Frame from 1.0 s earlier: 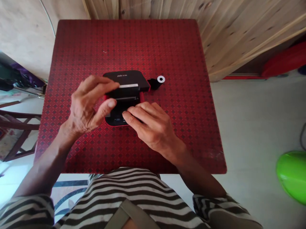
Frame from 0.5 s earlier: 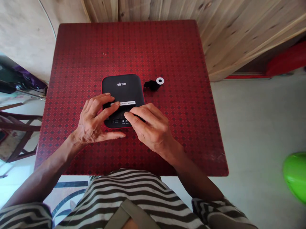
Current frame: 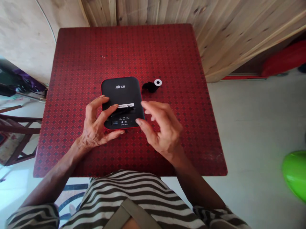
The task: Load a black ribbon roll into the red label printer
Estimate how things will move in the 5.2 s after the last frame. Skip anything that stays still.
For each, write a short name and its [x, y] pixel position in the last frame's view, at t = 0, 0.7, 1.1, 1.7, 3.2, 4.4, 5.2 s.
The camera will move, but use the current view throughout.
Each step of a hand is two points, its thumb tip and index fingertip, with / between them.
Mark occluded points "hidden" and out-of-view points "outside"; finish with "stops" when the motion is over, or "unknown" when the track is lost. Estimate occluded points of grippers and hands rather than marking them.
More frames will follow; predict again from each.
red label printer with black lid: [122, 102] [122, 105] [121, 104] [121, 104] [117, 97] stops
black ribbon roll with white core: hidden hidden hidden hidden [159, 109] [148, 131] [148, 131]
black ribbon roll with white core: [155, 85] [155, 85] [155, 85] [155, 85] [155, 85] [154, 84] [98, 128]
left hand: [124, 133]/[115, 106] [114, 129]/[105, 117] [114, 130]/[107, 116] stops
right hand: [140, 120]/[139, 106] [130, 131]/[137, 115] [128, 131]/[136, 117] [128, 131]/[136, 116] [151, 119]/[151, 105] [149, 89]/[151, 82] [122, 129]/[112, 122]

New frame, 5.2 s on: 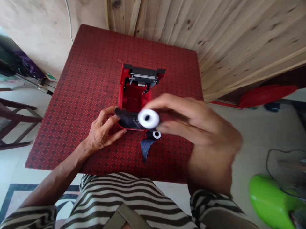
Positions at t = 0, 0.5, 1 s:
black ribbon roll with white core: [148, 118] [135, 103] [133, 99]
left hand: [125, 130]/[124, 114] [125, 130]/[123, 112] [128, 124]/[133, 120]
right hand: [152, 125]/[142, 118] [138, 106]/[131, 101] [140, 102]/[132, 99]

